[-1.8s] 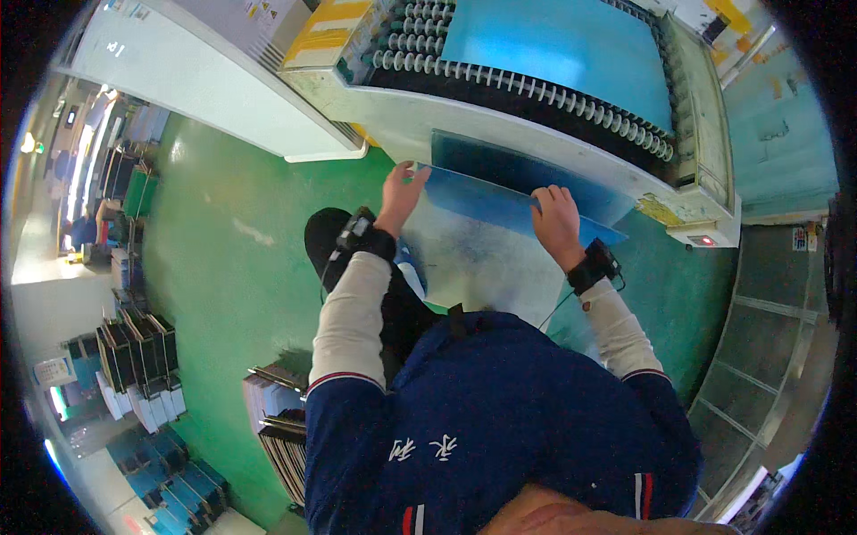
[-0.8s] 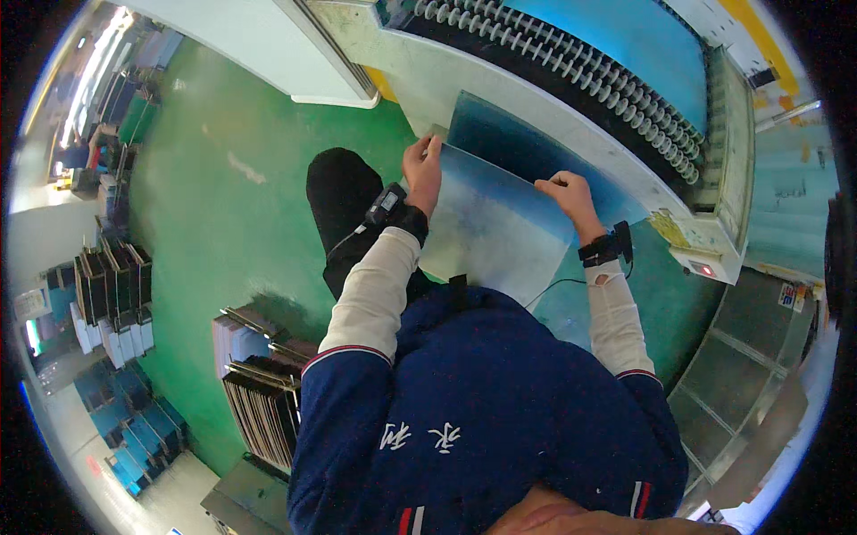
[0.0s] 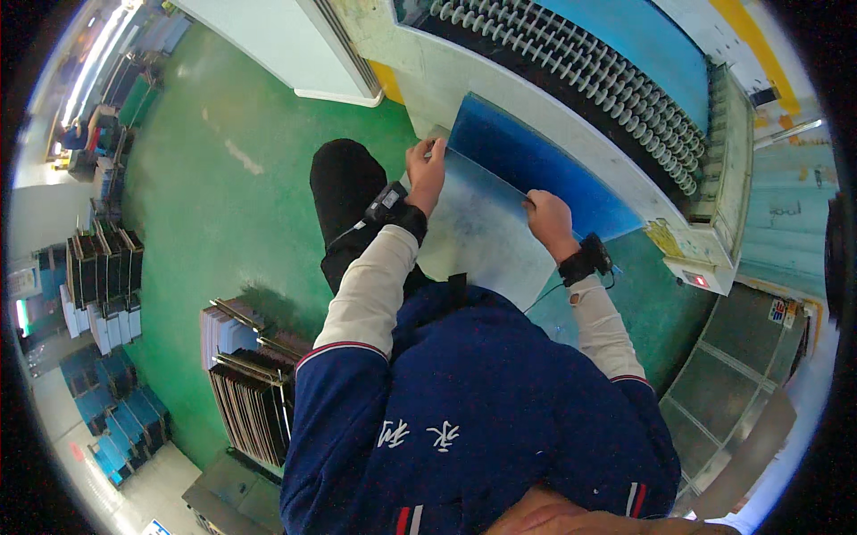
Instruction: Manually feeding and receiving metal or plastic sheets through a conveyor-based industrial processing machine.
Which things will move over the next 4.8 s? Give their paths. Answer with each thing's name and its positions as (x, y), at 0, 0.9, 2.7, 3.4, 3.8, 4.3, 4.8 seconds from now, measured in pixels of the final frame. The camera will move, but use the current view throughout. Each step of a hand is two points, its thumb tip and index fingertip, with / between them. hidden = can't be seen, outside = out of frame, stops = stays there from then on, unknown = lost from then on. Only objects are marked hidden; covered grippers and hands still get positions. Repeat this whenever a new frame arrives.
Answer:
blue metal sheet: (487, 191) (616, 118) (614, 82) (643, 75) stops
left hand: (441, 141)/(439, 142) (359, 126)/(347, 129) stops
right hand: (526, 205)/(531, 202) (634, 214)/(635, 208) (604, 150)/(595, 152) (558, 180)/(562, 164) (552, 189)/(557, 173) (561, 178)/(564, 168) (562, 179)/(562, 175)

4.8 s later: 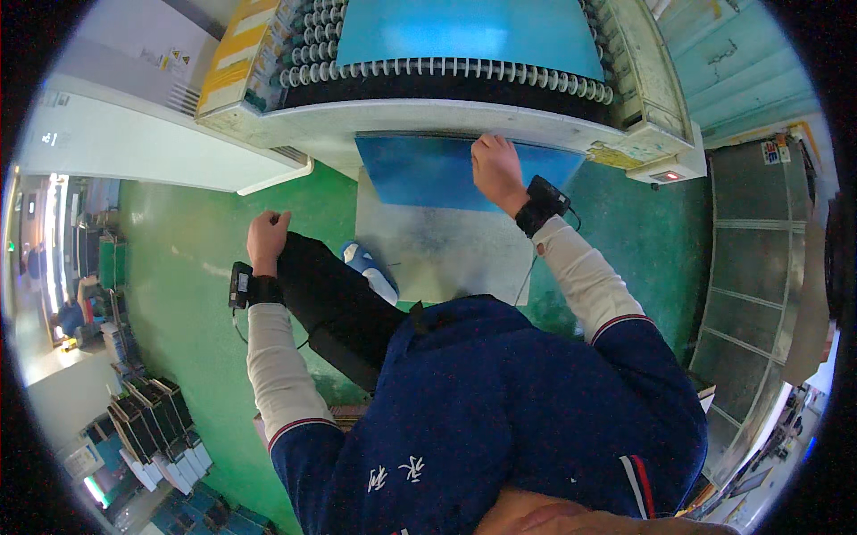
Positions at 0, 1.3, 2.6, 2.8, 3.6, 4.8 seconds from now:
pale green metal sheet: hidden hidden (463, 46) (473, 29) (463, 63) (459, 61)
blue metal sheet: (455, 171) (440, 212) (451, 209) (472, 212) (452, 213) (451, 206)
left hand: (287, 214)/(278, 220) (362, 184)/(356, 180) (367, 198)/(368, 203) (363, 199)/(365, 203) (364, 196)/(366, 204) (362, 191)/(364, 196)
right hand: (481, 160)/(479, 156) (453, 198)/(471, 201) (567, 112)/(566, 97) (552, 134)/(554, 119) (507, 129)/(507, 128) (501, 109)/(489, 115)

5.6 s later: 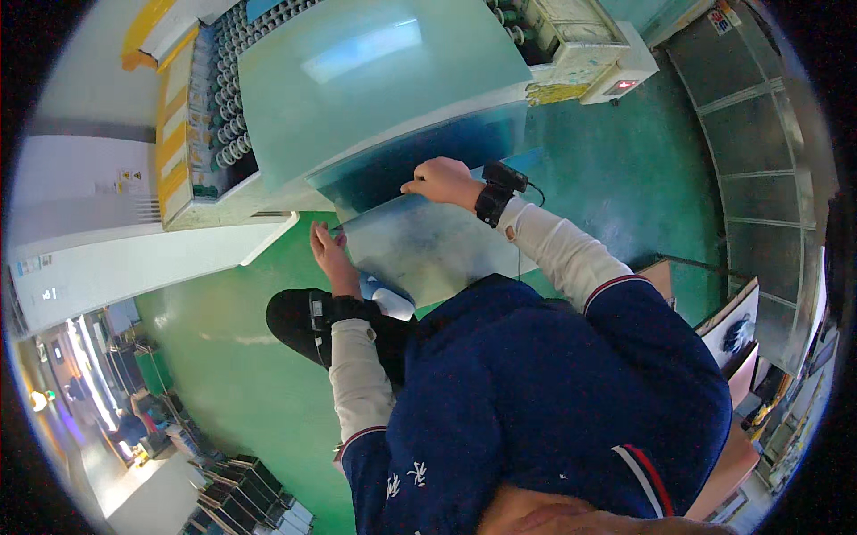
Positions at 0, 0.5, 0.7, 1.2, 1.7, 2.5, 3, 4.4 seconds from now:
pale green metal sheet: (382, 74) (382, 74) (382, 74) (382, 74) (382, 74) (382, 74) (342, 39) outside
blue metal sheet: (422, 207) (412, 215) (410, 217) (408, 226) (410, 217) (420, 222) (428, 227) (429, 217)
left hand: (319, 228)/(317, 220) (320, 236)/(321, 229) (320, 239)/(324, 230) (333, 238)/(327, 234) (269, 278)/(263, 281) (369, 235)/(364, 230) (368, 242)/(365, 240) (371, 244)/(367, 244)
right hand: (406, 189)/(428, 190) (422, 202)/(428, 195) (429, 199)/(434, 195) (436, 208)/(438, 207) (436, 207)/(437, 202) (399, 177)/(398, 171) (369, 71)/(372, 77) (320, 75)/(319, 59)

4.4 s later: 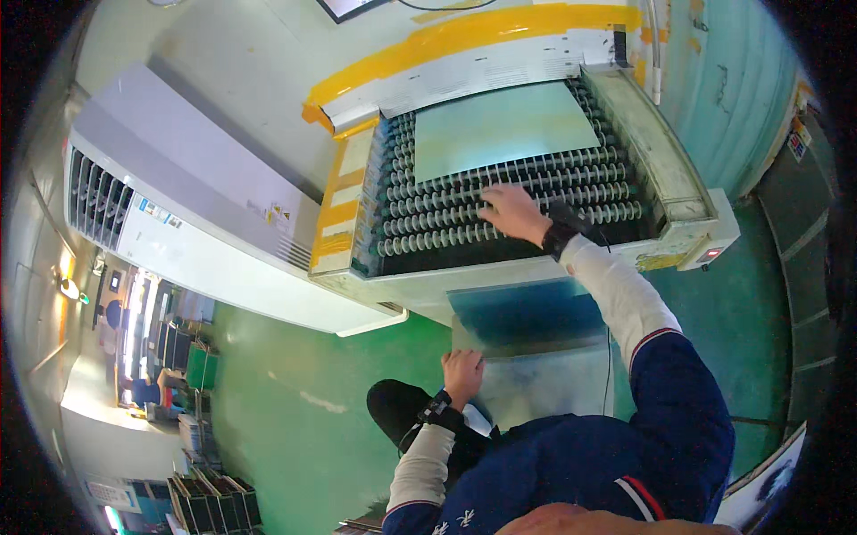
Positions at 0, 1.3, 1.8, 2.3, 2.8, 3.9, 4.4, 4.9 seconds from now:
blue metal sheet: (538, 353) (532, 360) (504, 230) (512, 218) (504, 198) (517, 175) stops
left hand: (482, 363)/(478, 362) (390, 362)/(383, 364) stops
right hand: (485, 213)/(485, 198) (529, 358)/(531, 355) (587, 249)/(581, 239) (548, 258)/(546, 260) (533, 238)/(525, 242) (543, 234)/(532, 242) (626, 285)/(628, 280) (631, 281)/(633, 276)

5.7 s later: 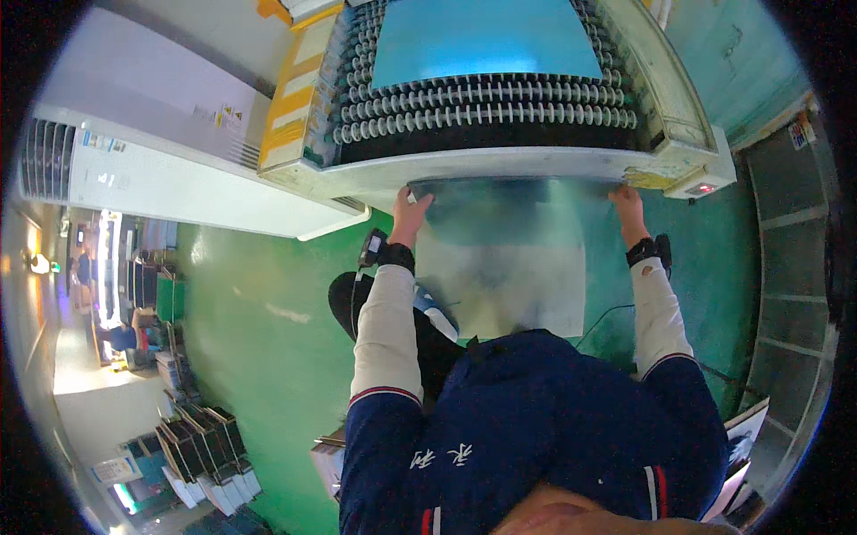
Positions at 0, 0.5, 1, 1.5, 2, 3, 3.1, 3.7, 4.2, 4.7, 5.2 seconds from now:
pale green metal sheet: (512, 211) (510, 211) (514, 213) (511, 212) (501, 224) (479, 136) (469, 138) (476, 85) (474, 62) stops
pale green metal sheet: hidden hidden hidden hidden (458, 216) (458, 216) (458, 216) (458, 216) (458, 216) (458, 216) (502, 209)
left hand: (431, 197)/(410, 186) (432, 192)/(416, 187) (434, 192)/(417, 187) (423, 185)/(414, 195) (421, 202)/(415, 209) (351, 258)/(344, 263) (353, 251)/(344, 261) (355, 252)/(346, 259) (360, 251)/(352, 258) (380, 238)/(373, 239) (425, 199)/(407, 188)
right hand: (610, 194)/(615, 188) (608, 195)/(617, 185) (610, 204)/(623, 192) (609, 205)/(623, 193) (590, 203)/(598, 187) (603, 158)/(596, 151) (582, 155)/(573, 151) (534, 122)/(531, 126) (512, 116)/(501, 124) (549, 187)/(540, 189) (621, 199)/(621, 190)

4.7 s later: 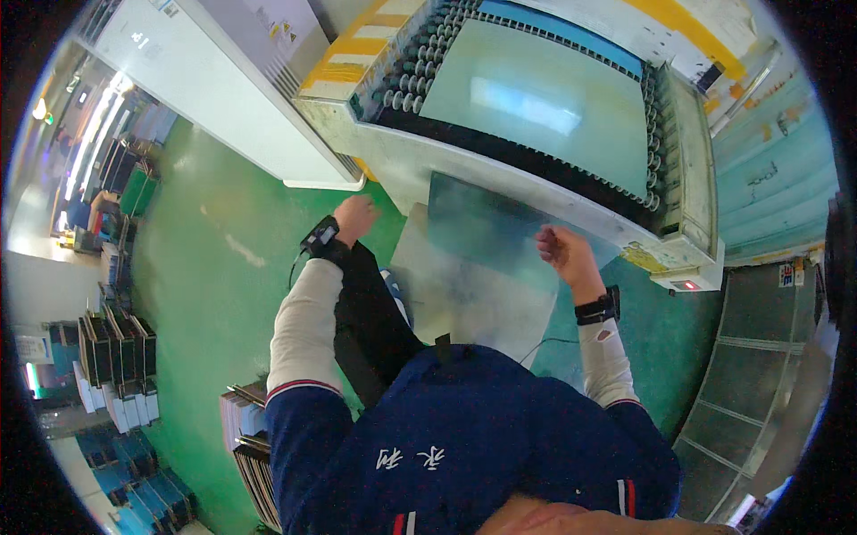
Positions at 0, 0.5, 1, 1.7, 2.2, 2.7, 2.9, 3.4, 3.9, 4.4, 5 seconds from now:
pale green metal sheet: (498, 227) (511, 235) (513, 237) (509, 242) (512, 249) (502, 247) (494, 251) (518, 236) (545, 164) (551, 148) (545, 136)
left hand: (381, 212)/(373, 210) (437, 194)/(424, 176) (436, 189)/(422, 180) (429, 188)/(416, 192) (427, 192)/(418, 195) (423, 199)/(420, 199) (419, 210)/(416, 211) (341, 212)/(333, 208) (347, 212)/(336, 213) stops
right hand: (560, 231)/(550, 229) (611, 267)/(613, 260) (598, 270)/(606, 262) (594, 271)/(604, 261) (600, 272)/(614, 264) (567, 256)/(582, 236) (523, 256)/(527, 244) (546, 250)/(553, 253) (572, 239)/(570, 233) (559, 215)/(552, 217) (552, 198)/(545, 202)

